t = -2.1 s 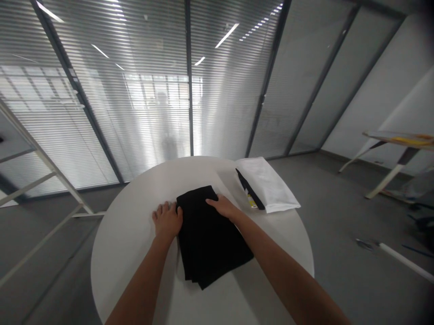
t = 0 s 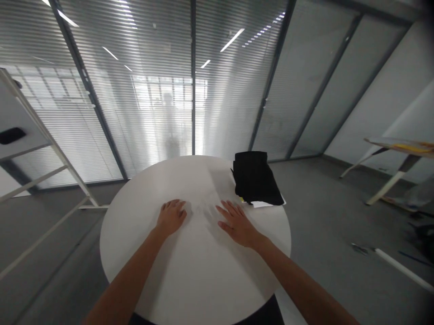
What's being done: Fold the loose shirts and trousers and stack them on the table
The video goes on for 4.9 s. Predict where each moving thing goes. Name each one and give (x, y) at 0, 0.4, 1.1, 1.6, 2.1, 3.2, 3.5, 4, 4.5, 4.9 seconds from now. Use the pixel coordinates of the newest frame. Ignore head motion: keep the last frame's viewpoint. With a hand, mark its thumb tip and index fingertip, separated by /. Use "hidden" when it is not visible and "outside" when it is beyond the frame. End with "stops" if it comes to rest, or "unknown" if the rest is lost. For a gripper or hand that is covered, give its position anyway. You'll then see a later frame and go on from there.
left hand: (183, 210)/(185, 203) (189, 218)/(183, 205) stops

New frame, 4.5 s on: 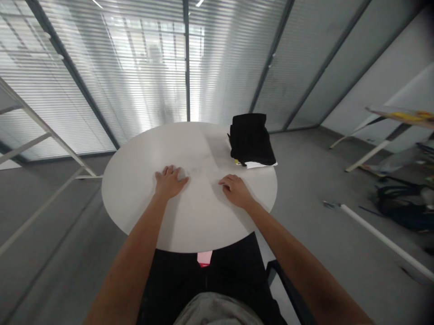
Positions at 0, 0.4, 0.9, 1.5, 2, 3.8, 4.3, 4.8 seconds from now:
black trousers: (251, 141) (251, 141) (251, 141) (251, 141) (250, 134) (145, 145) (149, 172) (155, 120)
smooth white shirt: (255, 165) (255, 165) (255, 165) (255, 165) (255, 165) (255, 165) (255, 165) (258, 142)
right hand: (226, 186)/(220, 184) (226, 185)/(220, 184) (225, 184)/(220, 183) (243, 145)/(246, 138) (238, 151)/(243, 138) (198, 128)/(194, 126) (177, 169)/(174, 161) (235, 145)/(237, 142)

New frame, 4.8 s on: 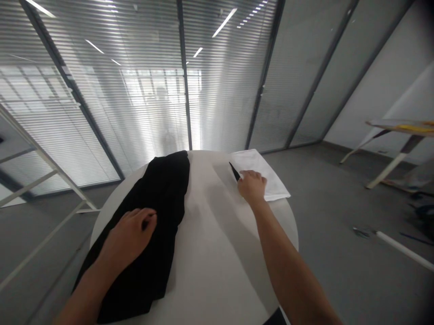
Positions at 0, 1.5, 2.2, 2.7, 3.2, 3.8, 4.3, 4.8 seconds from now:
smooth white shirt: (263, 174) (197, 181) (145, 204) (141, 240) (142, 231) (158, 229) (160, 204) (165, 201)
left hand: (156, 217)/(157, 214) (176, 190)/(174, 186) (116, 198)/(122, 197) (128, 208)/(134, 205) unknown
right hand: (239, 179)/(240, 175) (223, 152)/(216, 147) (185, 171)/(179, 159) (158, 213)/(149, 201) (194, 164)/(191, 166) (211, 192)/(208, 194) stops

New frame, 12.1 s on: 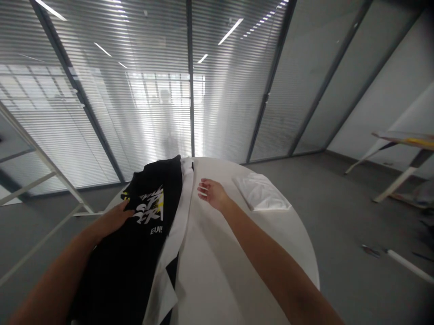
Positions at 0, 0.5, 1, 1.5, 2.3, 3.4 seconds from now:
black printed T-shirt: (136, 235) (135, 236) (158, 214) (166, 221) stops
wrinkled white T-shirt: (262, 192) (262, 192) (262, 192) (262, 192) (203, 205) (222, 211)
left hand: (141, 210)/(142, 203) (129, 201)/(124, 202) (156, 178)/(153, 178) (184, 184)/(185, 184) (202, 203)/(202, 196) (197, 215)/(200, 212)
right hand: (204, 184)/(204, 180) (216, 209)/(214, 208) (221, 210)/(217, 209) (243, 196)/(240, 192) (232, 193)/(229, 194) (239, 198)/(245, 184)

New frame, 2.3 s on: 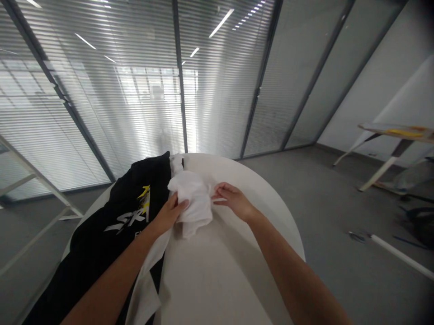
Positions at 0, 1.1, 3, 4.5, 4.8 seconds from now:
wrinkled white T-shirt: (192, 202) (212, 208) (122, 238) stops
left hand: (188, 201)/(189, 193) (184, 213)/(186, 210) unknown
right hand: (219, 189)/(216, 189) (228, 193)/(235, 179) (192, 205)/(191, 205) (225, 229)/(223, 209) unknown

